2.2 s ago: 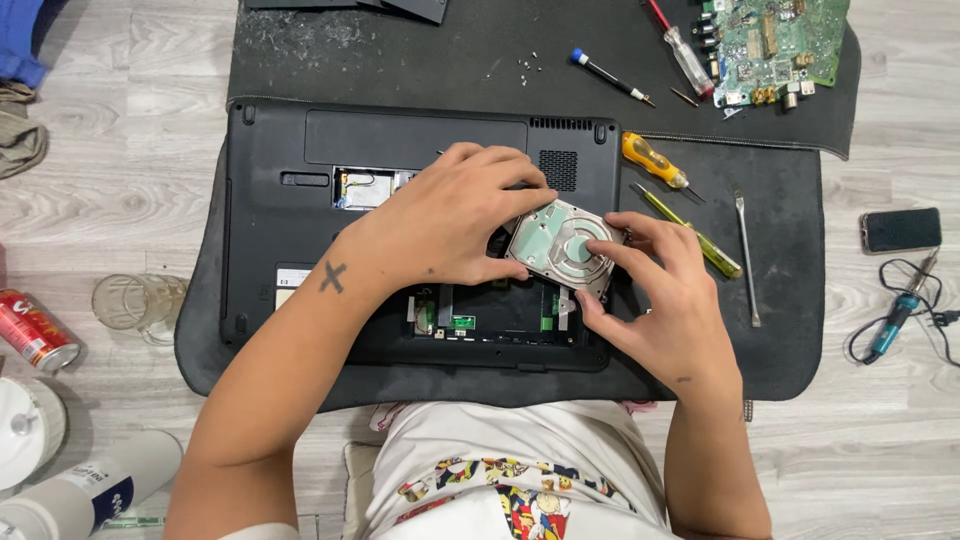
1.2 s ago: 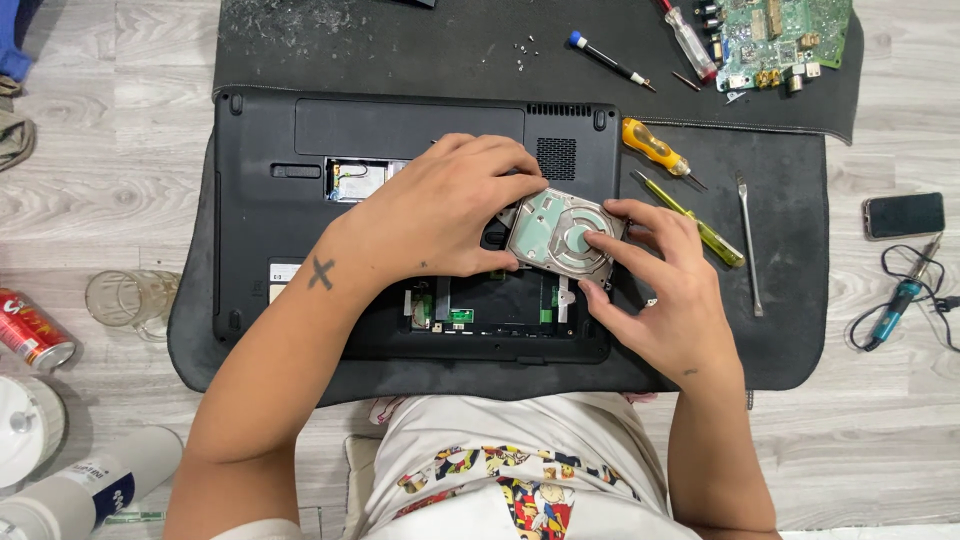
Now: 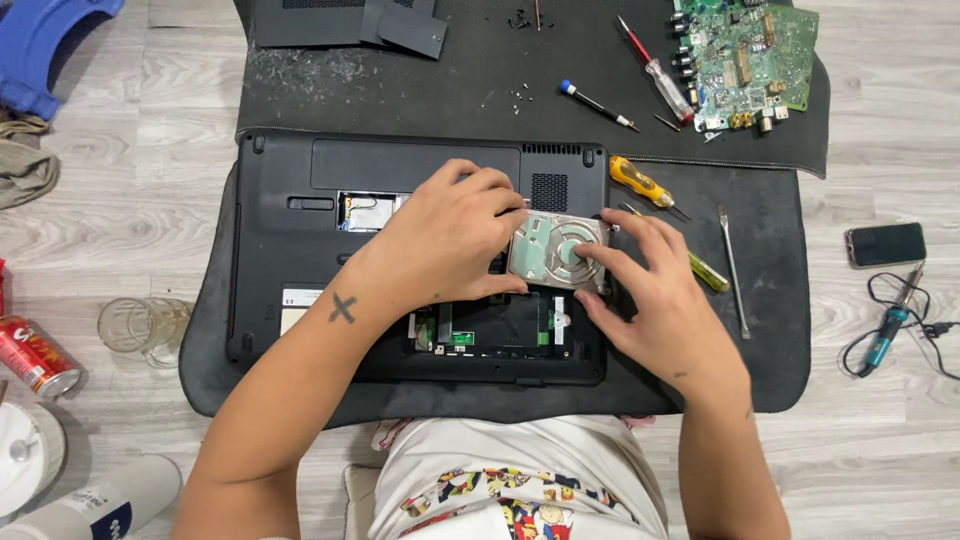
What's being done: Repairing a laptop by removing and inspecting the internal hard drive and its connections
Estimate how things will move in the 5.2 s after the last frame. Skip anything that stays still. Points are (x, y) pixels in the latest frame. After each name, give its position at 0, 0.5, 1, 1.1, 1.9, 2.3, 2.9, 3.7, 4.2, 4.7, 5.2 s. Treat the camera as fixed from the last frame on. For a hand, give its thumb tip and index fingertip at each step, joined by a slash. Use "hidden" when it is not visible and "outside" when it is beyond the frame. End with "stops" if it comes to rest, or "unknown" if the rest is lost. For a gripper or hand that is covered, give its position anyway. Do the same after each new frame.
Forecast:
orange-yellow handled screwdriver: (643, 185) (643, 185) (649, 176) (646, 178) (721, 137) (656, 200) (636, 209) (577, 213) (563, 215) stops
left hand: (519, 287)/(521, 219) (492, 96)/(499, 95) (500, 79)/(501, 82) (500, 79)/(501, 79) (530, 209)/(534, 200) (544, 230)/(525, 189) (546, 234)/(521, 193) (522, 238)/(545, 198) (517, 235)/(552, 186) (502, 233)/(509, 226) (501, 238)/(507, 231)
right hand: (586, 298)/(578, 252) (687, 231)/(684, 203) (673, 202)/(667, 172) (667, 201)/(663, 173) (694, 170)/(716, 136) (619, 219)/(657, 189) (595, 225)/(632, 197) (548, 240)/(578, 199) (540, 243)/(566, 205) (544, 241)/(583, 189) (545, 240)/(583, 190)

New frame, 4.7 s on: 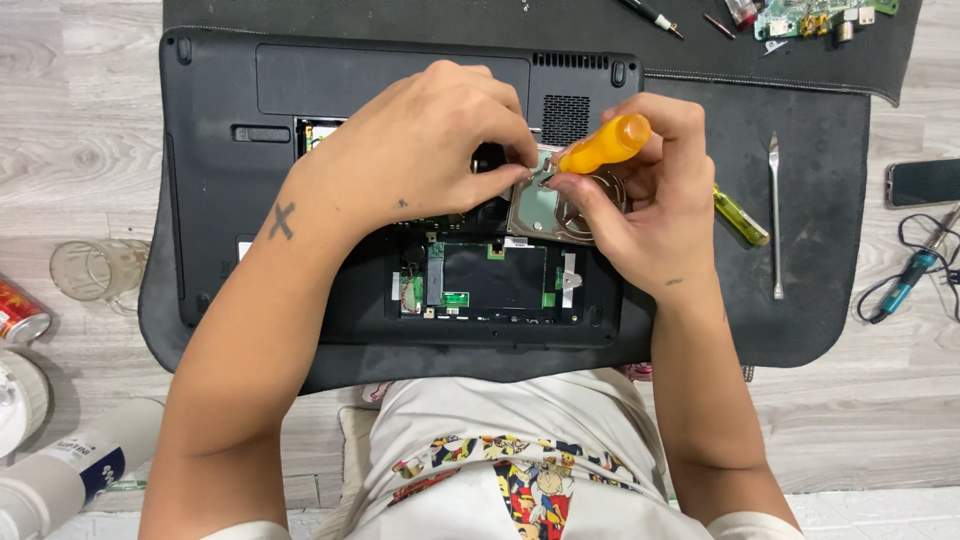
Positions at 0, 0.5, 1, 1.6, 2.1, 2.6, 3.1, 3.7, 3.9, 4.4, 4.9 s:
laptop hard drive in metal caddy: (559, 204) (558, 205) (557, 203) (557, 203) (555, 201) (556, 202) (559, 198) (563, 195) (550, 194) (549, 195) (580, 177)
silver and green hard drive cover: (561, 202) (560, 203) (559, 202) (557, 203) (556, 199) (558, 200) (560, 196) (564, 195) (547, 191) (544, 193) (582, 175)
orange-yellow handled screwdriver: (598, 148) (598, 151) (597, 151) (597, 152) (592, 154) (594, 158) (603, 147) (645, 171) (566, 204) (572, 196) (698, 151)
left hand: (508, 172)/(517, 163) (506, 178)/(514, 169) (510, 181)/(519, 177) (516, 180)/(512, 177) (512, 177)/(514, 165) (500, 173)/(516, 159) (512, 210)/(535, 145) (508, 206)/(521, 150) (506, 225)/(526, 130) (512, 232)/(531, 139) (522, 190)/(533, 112)
right hand: (560, 182)/(620, 116) (561, 182)/(620, 117) (556, 185)/(618, 119) (549, 184)/(637, 105) (545, 185)/(614, 109) (565, 178)/(615, 114) (570, 169)/(626, 106) (603, 187)/(609, 128) (572, 212)/(548, 179) (594, 201)/(583, 156) (705, 160)/(707, 130)

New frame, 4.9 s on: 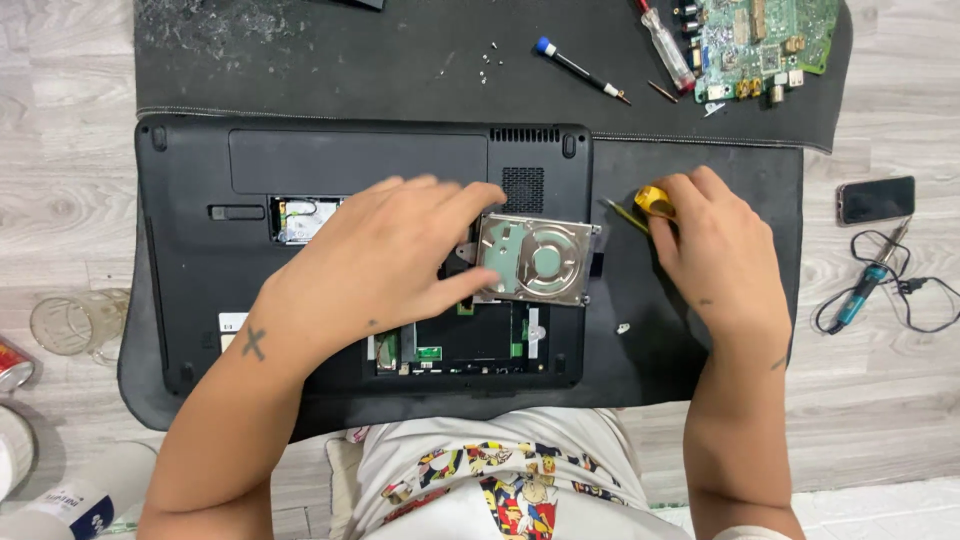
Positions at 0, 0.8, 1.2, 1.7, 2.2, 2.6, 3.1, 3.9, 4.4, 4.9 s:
laptop hard drive in metal caddy: (535, 261) (548, 263) (542, 275) (535, 274) (532, 277) stops
silver and green hard drive cover: (537, 260) (548, 263) (542, 275) (535, 274) (532, 276) stops
orange-yellow handled screwdriver: (655, 202) (672, 157) (661, 189) stops
left hand: (482, 272)/(489, 203) (498, 284)/(452, 296) (496, 280)/(471, 281) (487, 298)/(480, 259) (466, 313)/(473, 278) (455, 332)/(464, 296) (452, 331)/(458, 289) (453, 332)/(454, 290) (457, 312)/(460, 264) (440, 117)/(445, 106)
right hand: (661, 217)/(661, 189) (681, 186)/(674, 129) (572, 340)/(605, 244) (578, 315)/(590, 251) (587, 303)/(598, 247) (588, 284)/(542, 244) (577, 353)/(532, 319) (542, 334)/(544, 262) (656, 231)/(647, 207) (646, 227)/(641, 206)

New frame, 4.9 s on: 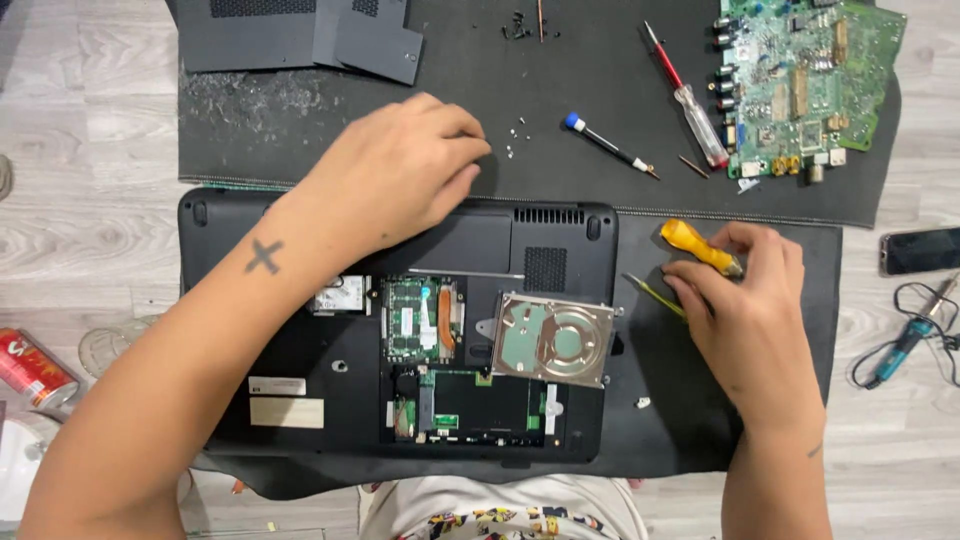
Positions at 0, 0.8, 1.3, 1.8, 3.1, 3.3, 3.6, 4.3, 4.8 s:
left hand: (467, 166)/(474, 152) (490, 167)/(484, 161) (487, 159)/(497, 141) (476, 152)/(490, 140) (481, 112)/(496, 103) (488, 111)/(496, 104) (491, 110)/(498, 104) (468, 366)/(472, 354) (485, 411)/(486, 410)
right hand: (676, 284)/(673, 263) (669, 295)/(666, 276) (666, 303)/(669, 284) (676, 299)/(681, 286) (597, 143)/(590, 129) (689, 196)/(677, 178) (603, 373)/(609, 314) (575, 427)/(602, 362) (535, 460)/(571, 385)

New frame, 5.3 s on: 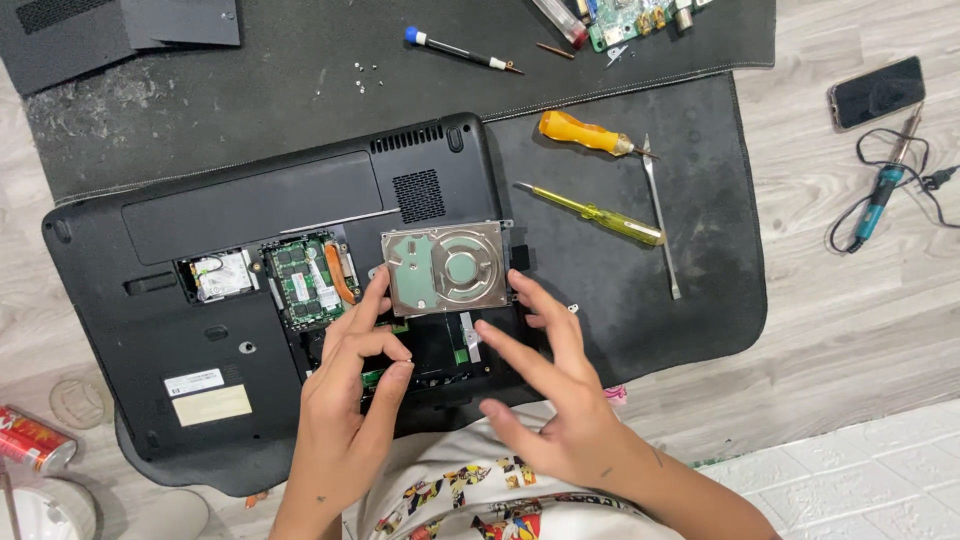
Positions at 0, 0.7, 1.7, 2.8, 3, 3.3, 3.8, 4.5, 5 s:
laptop hard drive in metal caddy: (447, 268) (443, 263) (380, 323) (431, 269) stops
silver and green hard drive cover: (447, 268) (442, 263) (447, 304) (631, 246) (677, 229) (720, 199) (680, 198) stops
tiny silver screw: (410, 361) (360, 354) (389, 413) (381, 312) (368, 313) hidden hidden hidden hidden
left hand: (410, 373)/(407, 370) (364, 364)/(361, 363) (388, 425)/(391, 422) (377, 317)/(376, 312) (365, 320)/(360, 313) (347, 327)/(337, 322) (338, 320)/(326, 316) (349, 320)/(341, 314) (460, 420)/(452, 405)
right hand: (490, 407)/(476, 328) (662, 292)/(650, 240) (482, 354)/(478, 287) (666, 270)/(676, 272) (703, 254)/(715, 263) (731, 231)/(735, 220) (678, 233)/(690, 223) (713, 251)/(711, 241) (501, 424)/(497, 415)

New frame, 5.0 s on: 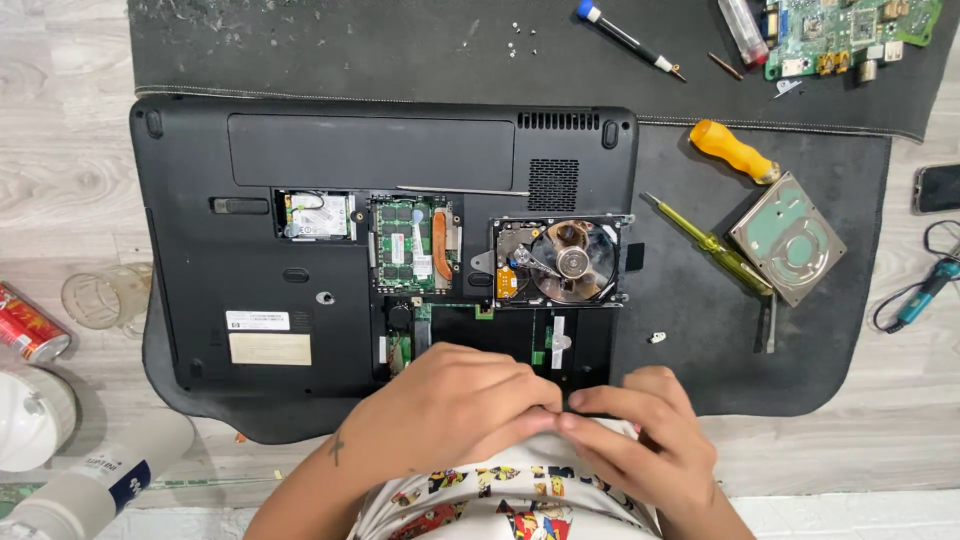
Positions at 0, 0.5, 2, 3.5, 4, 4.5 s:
laptop hard drive in metal caddy: (557, 261) (557, 261) (555, 260) (594, 268) stops
small white plastic part: (657, 337) (657, 337) hidden hidden (555, 299) hidden
left hand: (544, 416)/(543, 400) (533, 412)/(530, 395) (515, 308)/(518, 233) (661, 336)/(662, 339) (543, 306)/(558, 292) (546, 289)/(553, 284)
right hand: (563, 423)/(569, 416) (550, 414)/(552, 405) (591, 356)/(594, 354) (761, 350)/(778, 357) (739, 343)/(754, 352) (727, 338)/(742, 348)

